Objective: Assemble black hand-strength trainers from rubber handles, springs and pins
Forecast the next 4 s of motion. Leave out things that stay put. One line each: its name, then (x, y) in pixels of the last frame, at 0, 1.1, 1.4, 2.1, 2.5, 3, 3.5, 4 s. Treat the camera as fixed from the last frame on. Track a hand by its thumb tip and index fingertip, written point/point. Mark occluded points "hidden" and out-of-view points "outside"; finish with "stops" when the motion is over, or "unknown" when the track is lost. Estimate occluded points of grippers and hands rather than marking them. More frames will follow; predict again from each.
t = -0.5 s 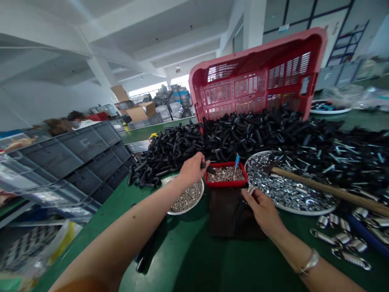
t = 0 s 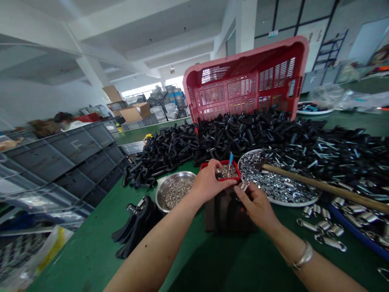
black gripper handle with steel spring: (238, 197) (229, 195) (228, 193) (229, 196) (232, 195) (232, 189) (229, 196) (228, 195)
black rubber gripper handle: (218, 174) hidden hidden hidden hidden (223, 189) (217, 200) (209, 199)
left hand: (231, 179)/(220, 169) (224, 171)/(229, 183) (223, 174)/(226, 182) (225, 177)/(233, 180) (222, 166)/(226, 166) (243, 211)/(223, 181) (235, 219)/(222, 189) (215, 176)/(212, 174)
right hand: (235, 188)/(235, 190) (226, 192)/(231, 198) (225, 191)/(231, 199) (226, 193)/(230, 201) (228, 187)/(227, 189) (232, 181)/(228, 180) (232, 173)/(234, 175) (225, 171)/(224, 171)

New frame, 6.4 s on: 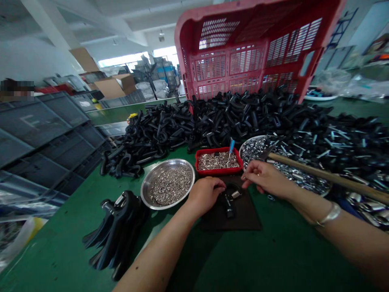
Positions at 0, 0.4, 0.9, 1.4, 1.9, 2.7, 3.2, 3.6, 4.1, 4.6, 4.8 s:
black gripper handle with steel spring: (232, 191) (232, 191) (232, 191) (234, 191) (231, 193) (235, 191) (231, 188) (231, 189) (229, 192) (229, 208) (232, 205)
black rubber gripper handle: (220, 201) (220, 201) (220, 201) (225, 204) (222, 206) (230, 205) (228, 201) (228, 202) (227, 204) (214, 193) (220, 190)
wooden-handled hammer: (314, 172) (314, 172) (314, 172) (314, 172) (314, 172) (314, 172) (316, 172) (301, 195) (315, 177) (304, 184) (304, 184)
left hand: (224, 187)/(227, 187) (224, 186)/(228, 184) (224, 188)/(225, 188) (241, 221)/(230, 192) (235, 225)/(231, 192) (241, 227)/(236, 180) (243, 221)/(233, 178) (243, 221)/(233, 179) (238, 217)/(221, 189) (223, 176)/(222, 196) (223, 187)/(214, 189)
right hand: (243, 175)/(246, 175) (248, 188)/(246, 188) (245, 185)/(242, 184) (246, 187)/(241, 188) (244, 189)/(237, 192) (245, 197)/(237, 188) (315, 175)/(319, 173) (308, 203)/(297, 182) (312, 182)/(307, 170) (236, 190)/(231, 186) (237, 188)/(235, 188)

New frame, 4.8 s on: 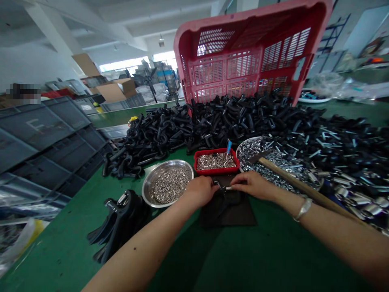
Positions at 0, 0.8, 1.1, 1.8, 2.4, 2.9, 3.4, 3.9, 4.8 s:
black gripper handle with steel spring: (226, 200) (218, 198) (218, 198) (215, 200) (213, 198) (200, 208) stops
black rubber gripper handle: (216, 188) (212, 185) (211, 185) (210, 184) (208, 184) (199, 196) stops
blue-handled awl: (229, 148) (229, 138) (239, 169) (235, 183) (237, 167) (224, 159) (214, 152) stops
left hand: (220, 186)/(212, 188) (216, 185)/(212, 176) (216, 185)/(211, 176) (215, 185)/(210, 176) (215, 184)/(212, 176) (182, 187)/(181, 187) (173, 179)/(175, 175) (179, 177)/(180, 177) (196, 178)/(198, 177)
right hand: (233, 187)/(231, 187) (225, 148)/(226, 145) (228, 175)/(232, 172) (225, 183)/(229, 181) (227, 172)/(233, 170) (204, 161)/(208, 162) (182, 176)/(182, 176) (220, 174)/(220, 176) (235, 180)/(234, 182)

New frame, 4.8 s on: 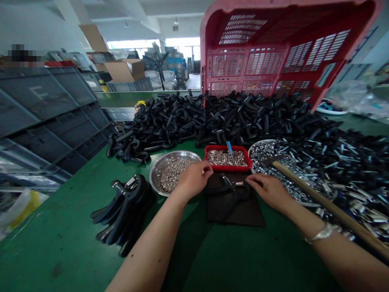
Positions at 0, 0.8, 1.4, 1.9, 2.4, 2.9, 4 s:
black rubber gripper handle: (219, 189) (228, 187) hidden hidden (224, 185) (231, 188) (236, 185)
left hand: (209, 172)/(211, 172) (227, 185)/(225, 183) (236, 177)/(233, 183) (236, 175)/(230, 179) (222, 180)/(226, 180) (229, 183)/(231, 182) (234, 191)/(240, 187)
right hand: (248, 180)/(245, 181) (251, 184)/(244, 183) (239, 180)/(234, 179) (238, 181)/(236, 183) (238, 189)/(235, 188) (246, 199)/(235, 189) (322, 201)/(319, 197)

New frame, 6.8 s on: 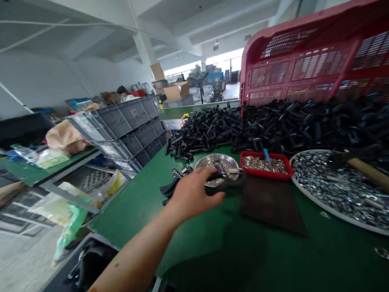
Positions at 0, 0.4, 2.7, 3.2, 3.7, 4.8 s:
black gripper handle with steel spring: (229, 185) (177, 182) hidden hidden hidden hidden
black rubber gripper handle: (214, 175) (171, 176) hidden hidden hidden hidden
wooden-handled hammer: (363, 189) (364, 175) hidden hidden hidden hidden
stack of black hand grippers: (174, 185) (174, 185) (96, 267) outside outside outside
left hand: (223, 193)/(218, 171) (180, 177)/(176, 175) outside/(83, 271) unknown

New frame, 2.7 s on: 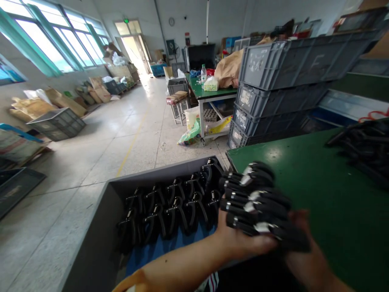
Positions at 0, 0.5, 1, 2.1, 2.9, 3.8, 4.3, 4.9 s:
stack of black hand grippers: (260, 207) (214, 189) (193, 181) (190, 181) (190, 179) stops

